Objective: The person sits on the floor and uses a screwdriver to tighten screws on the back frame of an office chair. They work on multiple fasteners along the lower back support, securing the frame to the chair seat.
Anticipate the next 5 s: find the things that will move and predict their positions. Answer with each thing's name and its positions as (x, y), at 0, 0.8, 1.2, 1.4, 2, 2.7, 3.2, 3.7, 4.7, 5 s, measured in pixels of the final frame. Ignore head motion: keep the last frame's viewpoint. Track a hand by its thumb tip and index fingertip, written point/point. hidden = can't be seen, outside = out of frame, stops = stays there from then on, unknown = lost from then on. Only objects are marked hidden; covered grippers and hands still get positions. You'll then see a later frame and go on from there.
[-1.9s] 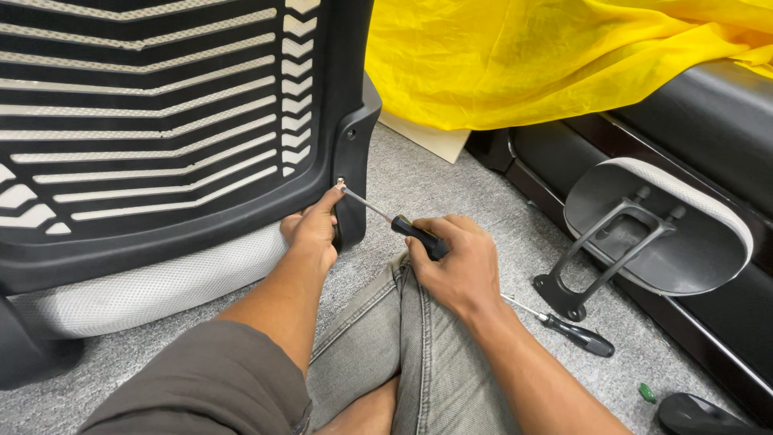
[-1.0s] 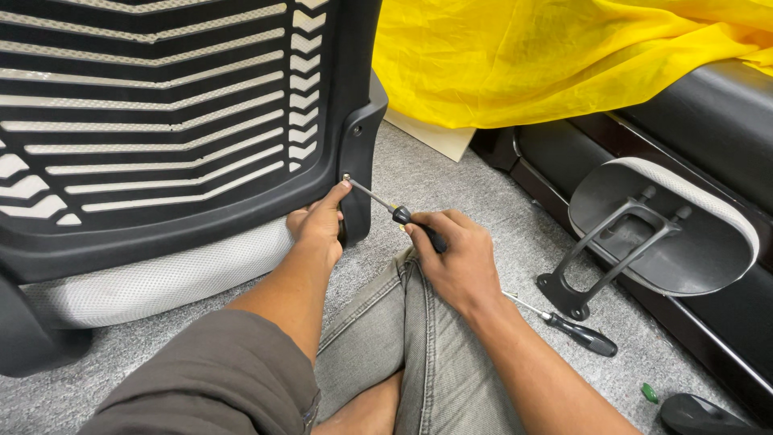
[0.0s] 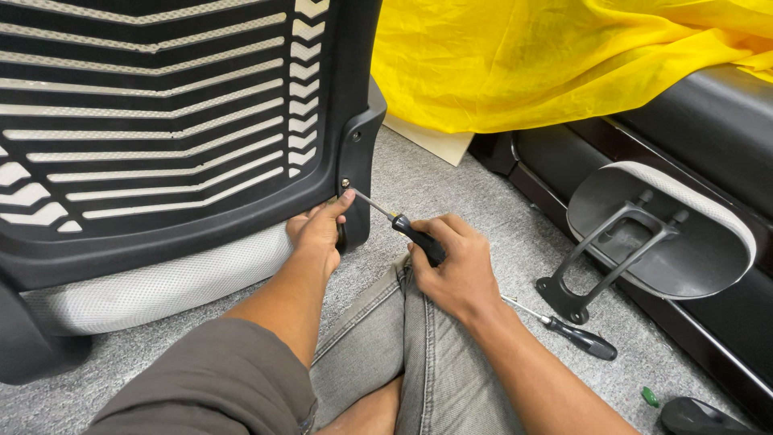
black-handled screwdriver with yellow collar: (402, 224) (397, 223) (389, 222) (388, 223) (390, 219) (383, 224) stops
right hand: (415, 246)/(412, 227) (409, 250)/(404, 227) (394, 242)/(396, 224) (400, 229)/(397, 238) (407, 217)/(395, 228) (393, 231)/(384, 231) (388, 247)/(394, 238) (393, 229)/(383, 240) (392, 230)/(379, 237) (390, 229)/(386, 234)

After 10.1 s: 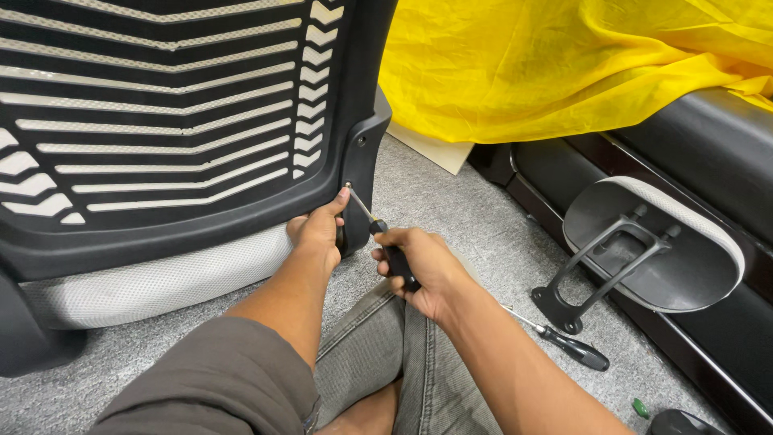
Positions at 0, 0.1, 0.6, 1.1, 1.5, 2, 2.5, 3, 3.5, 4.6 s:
right hand: (384, 237)/(381, 243) (382, 240)/(382, 239) (386, 233)/(386, 236) (400, 225)/(386, 229) (380, 239)/(381, 238) (383, 242)/(383, 250) (391, 235)/(383, 241) (391, 249)/(399, 224) (381, 245)/(385, 232) (386, 245)/(392, 253)

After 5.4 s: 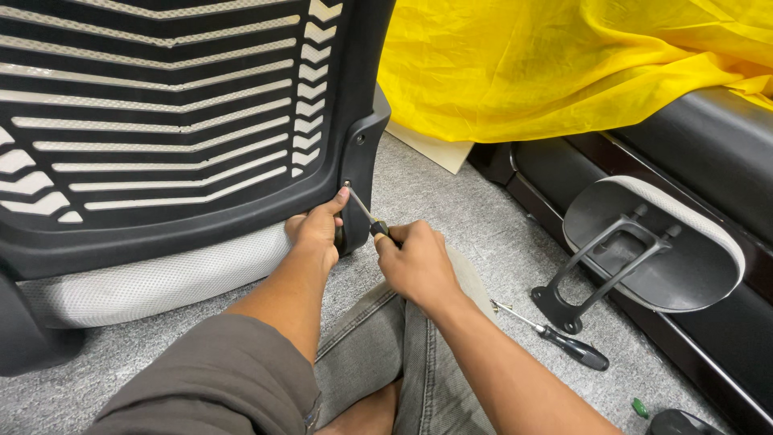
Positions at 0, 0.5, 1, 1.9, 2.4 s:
right hand: (380, 238)/(387, 259) (387, 227)/(382, 238) (378, 240)/(384, 254) (385, 230)/(386, 237) (387, 232)/(394, 243)

